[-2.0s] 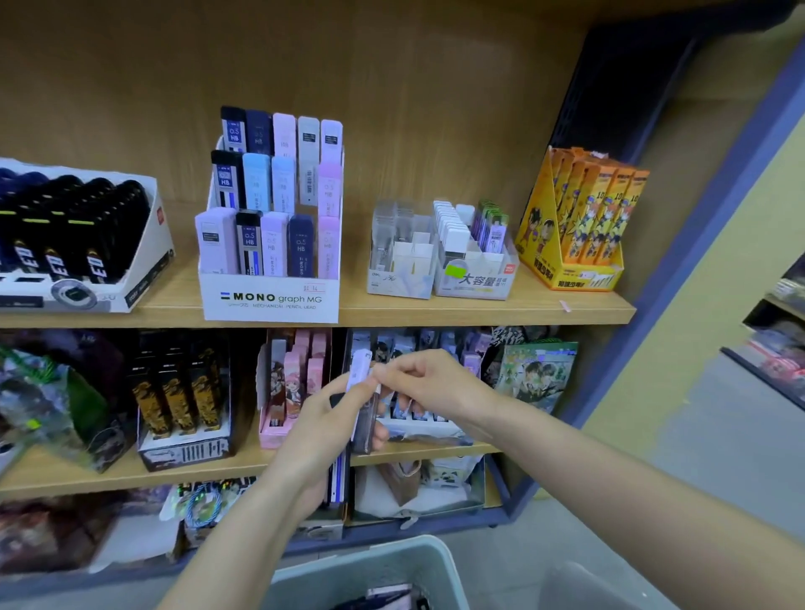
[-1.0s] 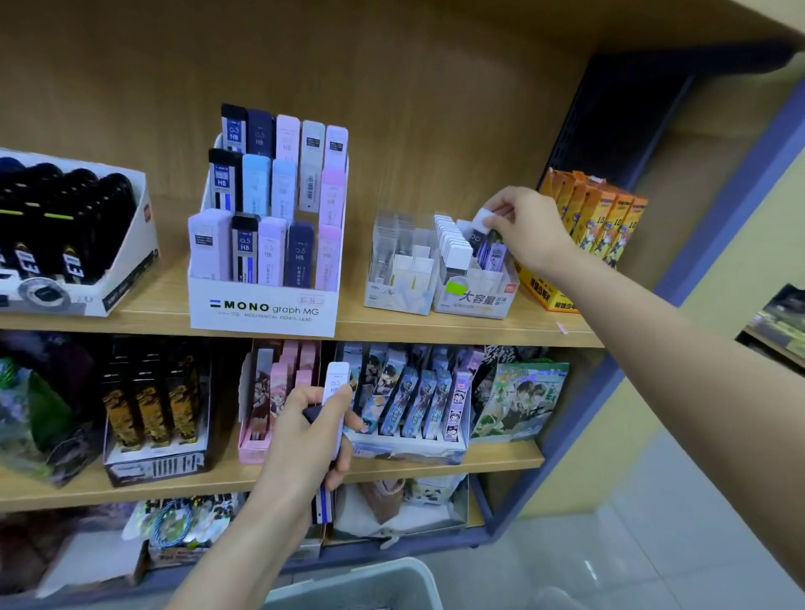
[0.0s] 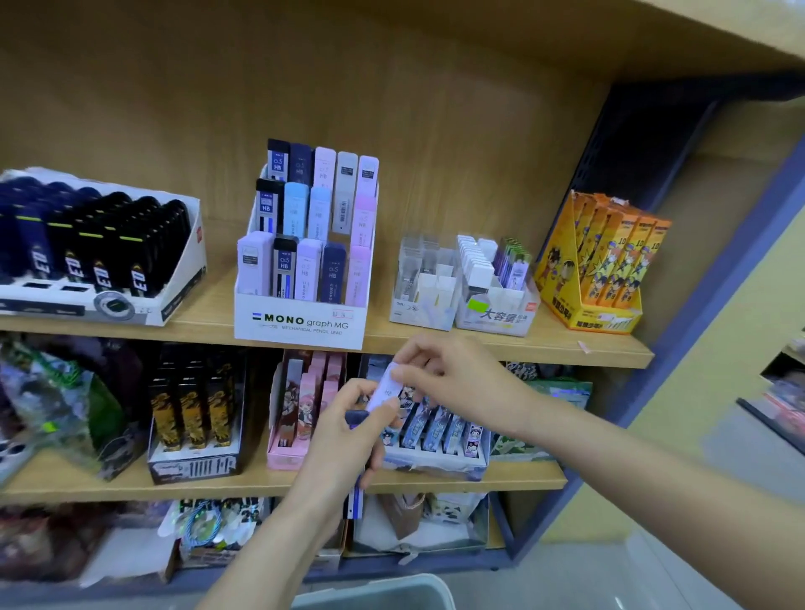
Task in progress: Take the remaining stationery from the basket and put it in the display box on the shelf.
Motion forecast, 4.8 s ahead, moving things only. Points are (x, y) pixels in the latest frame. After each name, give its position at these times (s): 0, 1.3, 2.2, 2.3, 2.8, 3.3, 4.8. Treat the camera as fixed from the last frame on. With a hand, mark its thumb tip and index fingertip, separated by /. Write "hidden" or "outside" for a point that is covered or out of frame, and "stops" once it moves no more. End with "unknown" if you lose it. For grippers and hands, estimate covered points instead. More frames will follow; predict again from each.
lilac lead case: (384, 391) (322, 246) (310, 269) stops
blue striped lead case with black cap: (355, 498) (243, 431) (265, 387) (278, 388) (320, 261) (293, 261) hidden
left hand: (394, 397)/(394, 403) (232, 354)/(241, 368) (237, 356)/(244, 374) (258, 361)/(267, 381) (234, 293)/(238, 279) (246, 260)/(265, 232) outside/(241, 597)
right hand: (389, 363)/(392, 372) (327, 214)/(324, 217) (286, 285)/(279, 250) (262, 330)/(255, 316) (320, 241)/(324, 223) (278, 228)/(276, 216) outside

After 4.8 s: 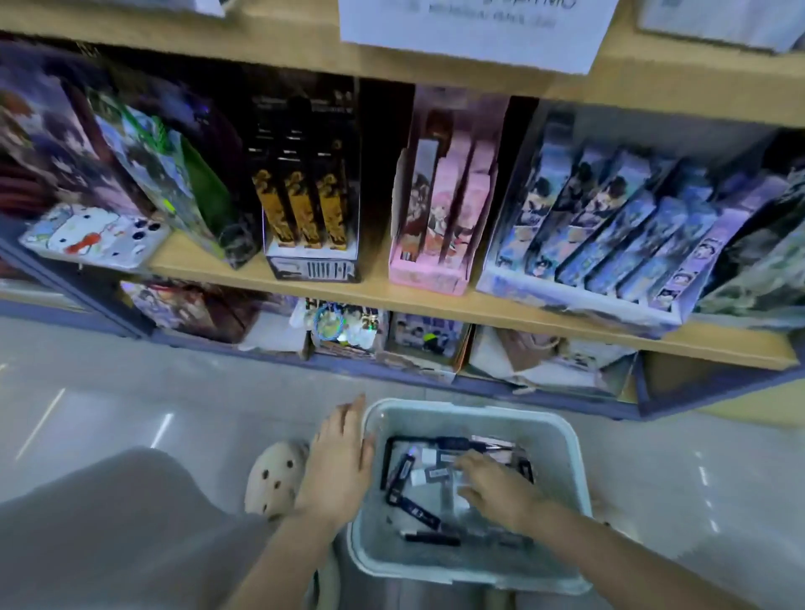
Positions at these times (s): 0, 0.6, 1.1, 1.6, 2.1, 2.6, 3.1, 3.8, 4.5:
pink lead case: hidden hidden hidden hidden (501, 440) (485, 438) (438, 433) (506, 383) outside
clear lead case with white cap: hidden hidden hidden hidden hidden hidden hidden (446, 403) (435, 162)
clear lead case with white cap: hidden hidden hidden hidden hidden hidden hidden (414, 404) (373, 160)
left hand: (368, 424)/(364, 394) (374, 447)/(369, 428) (393, 440)/(412, 440) (399, 454)/(415, 474) (406, 464)/(421, 477) (404, 466)/(416, 466) (434, 425)/(445, 444) (417, 366)/(437, 377) (376, 69)/(412, 87)
right hand: (458, 478)/(447, 452) (439, 483)/(432, 467) (406, 473)/(402, 462) (485, 436)/(480, 455) (474, 422)/(478, 431) (456, 439)/(457, 443) (423, 447)/(418, 442) (494, 378)/(473, 396) outside

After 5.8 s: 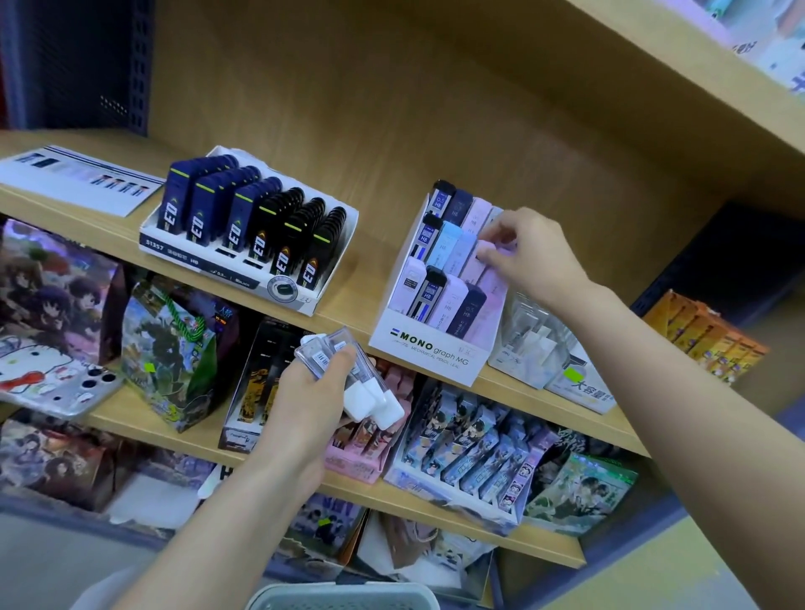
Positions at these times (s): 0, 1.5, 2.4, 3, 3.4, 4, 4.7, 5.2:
clear lead case with white cap: (375, 387) (622, 353) (597, 319) (594, 327) (594, 327) hidden hidden hidden
clear lead case with white cap: (342, 380) (438, 446) (465, 454) (464, 448) (469, 456) (643, 326) (598, 326) (617, 334)
clear lead case with white cap: hidden (454, 439) (478, 451) (476, 443) (480, 446) (476, 456) (473, 442) (479, 446)
clear lead case with white cap: hidden hidden hidden (438, 413) (444, 417) (457, 421) (448, 410) (463, 412)
left hand: (350, 344)/(365, 352) (445, 416)/(455, 427) (475, 429)/(486, 444) (471, 422)/(482, 429) (477, 429)/(488, 438) (497, 428)/(492, 451) (487, 412)/(482, 430) (498, 415)/(497, 438)
right hand: (481, 248)/(482, 244) (643, 340)/(641, 337) (605, 309)/(601, 302) (623, 314)/(626, 299) (484, 448)/(487, 444) (664, 321)/(652, 314) (608, 317)/(606, 301) (489, 454)/(497, 457)

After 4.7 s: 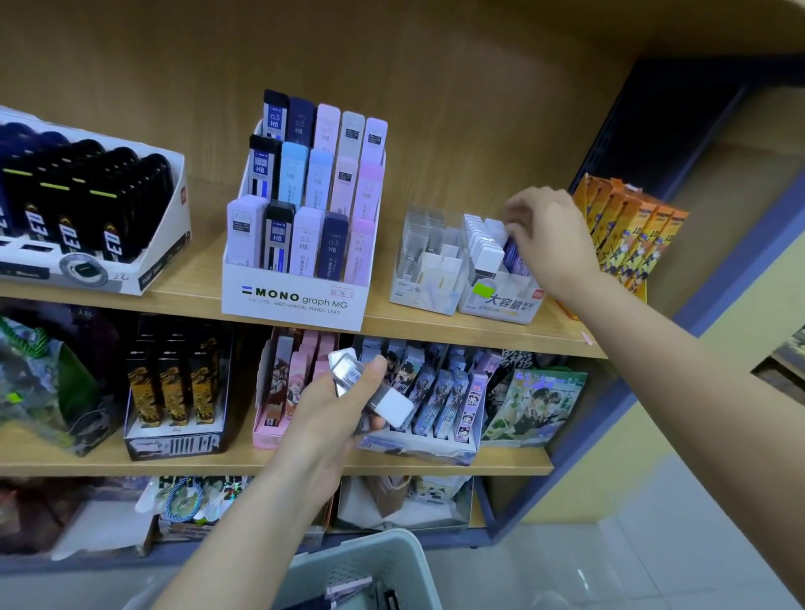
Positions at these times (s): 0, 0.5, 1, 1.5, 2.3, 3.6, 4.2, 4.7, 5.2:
clear lead case with white cap: (375, 391) (375, 395) (558, 228) (503, 239) (536, 228) hidden hidden hidden hidden
clear lead case with white cap: (341, 363) (351, 362) (393, 384) (379, 362) (543, 263) (516, 247) hidden hidden hidden
left hand: (385, 355)/(384, 375) (391, 355)/(396, 381) (396, 382)/(410, 373) (375, 370)/(382, 372) (510, 276)/(518, 263) (463, 299)/(475, 273) outside outside/(222, 588) outside/(227, 579)
right hand: (515, 219)/(511, 201) (389, 400)/(397, 401) (573, 217)/(570, 206) (495, 234)/(497, 225) (561, 249)/(564, 242) (537, 277)/(535, 254) outside/(348, 602) outside outside

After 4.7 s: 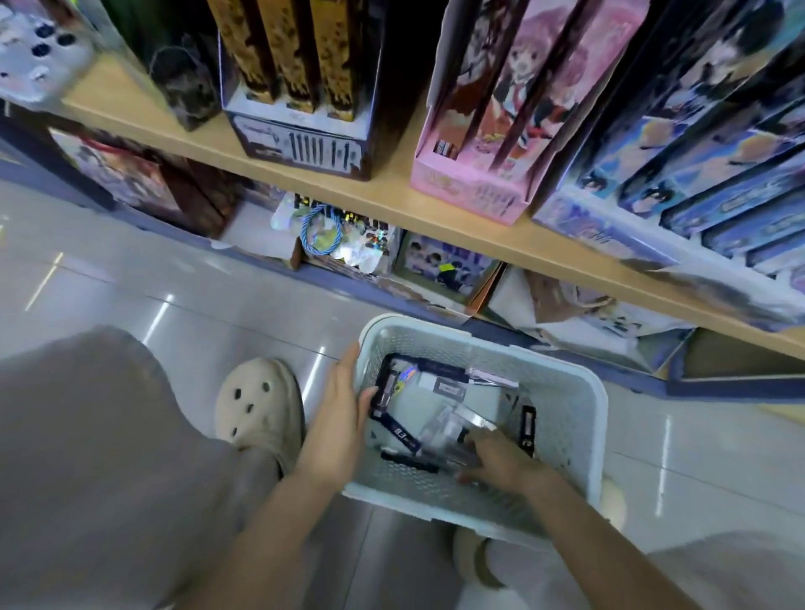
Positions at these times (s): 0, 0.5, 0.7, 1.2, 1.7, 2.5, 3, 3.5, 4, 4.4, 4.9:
translucent grey lead case: hidden hidden hidden hidden hidden hidden hidden (467, 446) (482, 456) (512, 470) (650, 512)
clear lead case with white cap: hidden hidden hidden hidden hidden hidden hidden (445, 426) (439, 436) (434, 429) (495, 425)
bunch of translucent grey lead cases: hidden (429, 452) (430, 451) (421, 407) (395, 411) (381, 408) (380, 415) (387, 413) (405, 415) (395, 399) (422, 372)
left hand: (368, 380)/(355, 337) (370, 374)/(361, 330) (363, 371)/(360, 335) (422, 379)/(439, 388) (405, 383)/(415, 403) (391, 386)/(399, 411) (392, 396)/(398, 422) (411, 417)/(411, 423) (438, 415)/(429, 427) (429, 381)/(425, 414) (492, 357)/(475, 410)
right hand: (451, 475)/(466, 445) (420, 459)/(423, 453) (425, 448)/(431, 455) (411, 420)/(401, 379) (439, 412)/(440, 416) (416, 465)/(435, 469) (440, 475)/(451, 469) (437, 399)/(445, 416) (449, 404)/(435, 400) (480, 401)/(469, 402) (545, 449)/(571, 500)

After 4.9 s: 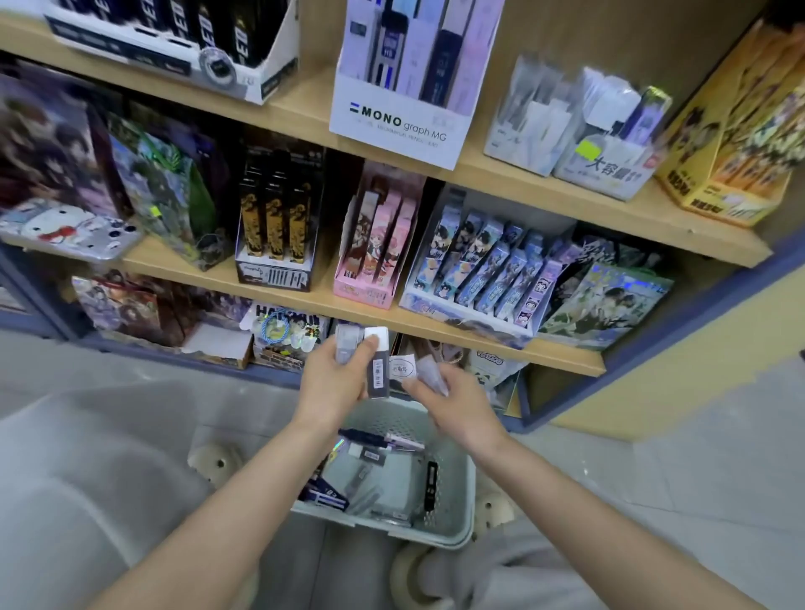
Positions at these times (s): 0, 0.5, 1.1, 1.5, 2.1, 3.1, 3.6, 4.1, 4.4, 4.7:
translucent grey lead case: (431, 376) (448, 292) (456, 221) (437, 202) (499, 184) (545, 91) (531, 74) hidden hidden hidden
translucent grey lead case: hidden hidden (444, 230) (435, 228) (434, 221) (437, 212) (498, 131) (553, 96) stops
clear lead case with white cap: (377, 361) (410, 297) (419, 235) (415, 224) (405, 214) (407, 207) (406, 206) (416, 209) (415, 203) (422, 220)
bunch of translucent grey lead cases: (347, 343) (375, 269) (381, 208) (374, 197) (367, 183) (368, 178) (368, 176) (377, 179) (377, 171) (385, 189)
left hand: (373, 336)/(368, 353) (411, 260)/(410, 284) (436, 212)/(422, 225) (429, 199)/(422, 216) (423, 195)/(404, 205) (421, 186)/(408, 199) (426, 179)/(425, 199) (434, 175)/(443, 203) (433, 168)/(442, 181) (437, 188)/(431, 209)
right hand: (401, 376)/(414, 395) (432, 278)/(431, 296) (452, 199)/(435, 229) (435, 185)/(429, 225) (495, 153)/(473, 176) (544, 54)/(547, 50) (488, 125)/(484, 131) (572, 57)/(557, 51) (566, 66)/(577, 32) (537, 96)/(543, 68)

